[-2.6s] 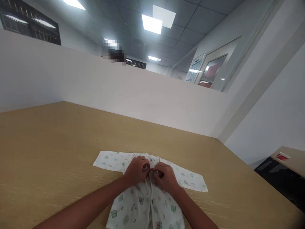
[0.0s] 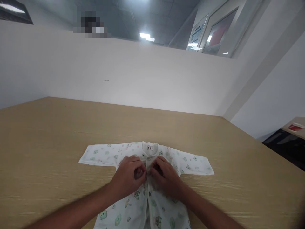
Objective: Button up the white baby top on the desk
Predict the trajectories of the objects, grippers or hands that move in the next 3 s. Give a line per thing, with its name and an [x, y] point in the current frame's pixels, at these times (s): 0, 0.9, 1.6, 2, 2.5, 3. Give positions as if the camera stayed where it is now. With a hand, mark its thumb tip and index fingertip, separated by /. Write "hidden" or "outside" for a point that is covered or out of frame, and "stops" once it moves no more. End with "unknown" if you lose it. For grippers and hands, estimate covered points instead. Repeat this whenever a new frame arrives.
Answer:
left hand: [143, 171]/[142, 174] [142, 191]/[142, 192] [145, 191]/[144, 193] [146, 191]/[145, 194] [146, 190]/[141, 197] [143, 191]/[142, 194]
right hand: [153, 169]/[154, 172] [152, 202]/[155, 199] [153, 195]/[153, 201] [150, 194]/[152, 198] [151, 194]/[153, 198] [150, 190]/[154, 195]

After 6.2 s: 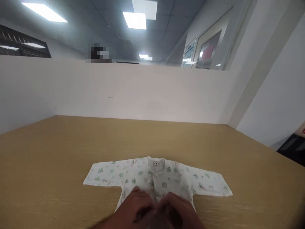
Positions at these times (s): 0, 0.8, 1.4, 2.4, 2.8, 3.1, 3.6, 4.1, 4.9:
left hand: [156, 208]/[152, 217] [160, 226]/outside [161, 225]/outside [156, 223]/outside [159, 223]/outside [158, 223]/outside [159, 220]/[155, 228] [161, 219]/outside [159, 221]/outside
right hand: [161, 219]/[160, 216] outside/[160, 216] [164, 218]/[160, 206] outside/[157, 203] [165, 222]/[159, 213] [164, 224]/[160, 205] [166, 225]/[163, 221] outside/[159, 211] [164, 224]/[160, 201]

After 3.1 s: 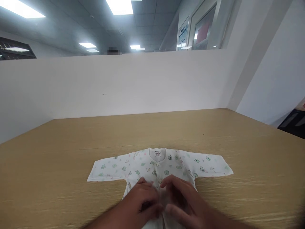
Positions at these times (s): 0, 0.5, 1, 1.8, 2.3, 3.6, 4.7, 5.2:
left hand: [163, 206]/[154, 214] [164, 204]/[160, 212] [165, 203]/[158, 214] [164, 205]/[158, 217] [165, 208]/[157, 217] outside/[158, 223] outside/[160, 223] [171, 222]/[162, 221]
right hand: [168, 207]/[163, 190] [170, 208]/[167, 205] [169, 213]/[162, 196] [168, 206]/[163, 187] [169, 204]/[160, 188] outside/[159, 216] [167, 224]/[165, 211] [173, 215]/[165, 211]

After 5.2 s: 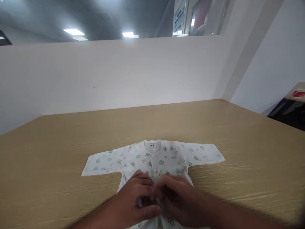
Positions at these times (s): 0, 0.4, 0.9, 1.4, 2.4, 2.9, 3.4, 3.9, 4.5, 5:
left hand: [164, 208]/[157, 207] [157, 199]/[151, 204] [157, 206]/[156, 202] [146, 202]/[150, 202] [157, 214]/[152, 206] [162, 211]/[146, 201] [165, 222]/[148, 205] [165, 218]/[139, 199] [164, 219]/[140, 201] [157, 176]/[146, 188]
right hand: [167, 200]/[159, 198] [159, 202]/[155, 187] [155, 225]/[155, 187] [157, 217]/[156, 190] outside/[155, 193] [164, 201]/[158, 193] [165, 200]/[158, 192] [162, 208]/[153, 190] [159, 213]/[154, 182] [163, 189]/[158, 176]

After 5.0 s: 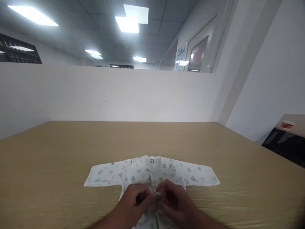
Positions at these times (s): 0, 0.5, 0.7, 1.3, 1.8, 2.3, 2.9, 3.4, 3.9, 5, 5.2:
left hand: [156, 193]/[145, 205] [155, 193]/[145, 210] [157, 198]/[142, 215] outside/[142, 219] outside/[150, 217] [143, 185]/[157, 182] [146, 188]/[156, 182] [150, 190]/[157, 181] [151, 192]/[156, 178] [152, 196]/[156, 179] [151, 194]/[153, 176]
right hand: [161, 207]/[157, 193] [161, 208]/[155, 192] [160, 212]/[154, 188] outside/[153, 192] outside/[158, 201] [165, 208]/[165, 210] [161, 206]/[164, 210] [159, 203]/[159, 198] [162, 208]/[153, 185] [166, 198]/[158, 190] [166, 204]/[158, 175]

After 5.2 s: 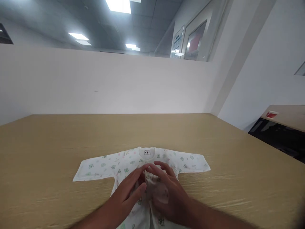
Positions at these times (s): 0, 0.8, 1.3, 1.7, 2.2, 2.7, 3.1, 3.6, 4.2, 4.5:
left hand: [144, 184]/[147, 167] [145, 184]/[150, 169] [145, 182]/[148, 167] [146, 184]/[148, 168] [145, 183]/[148, 167] [147, 187]/[147, 169] [148, 185]/[149, 171] [145, 182]/[147, 167] [141, 182]/[145, 165] [129, 159]/[144, 162]
right hand: [159, 192]/[151, 166] [156, 186]/[155, 187] [156, 194]/[152, 161] [160, 188]/[151, 163] [160, 188]/[151, 163] [159, 193]/[152, 163] [159, 190]/[149, 167] [153, 197]/[154, 191] [158, 202]/[145, 171] [160, 194]/[149, 176]

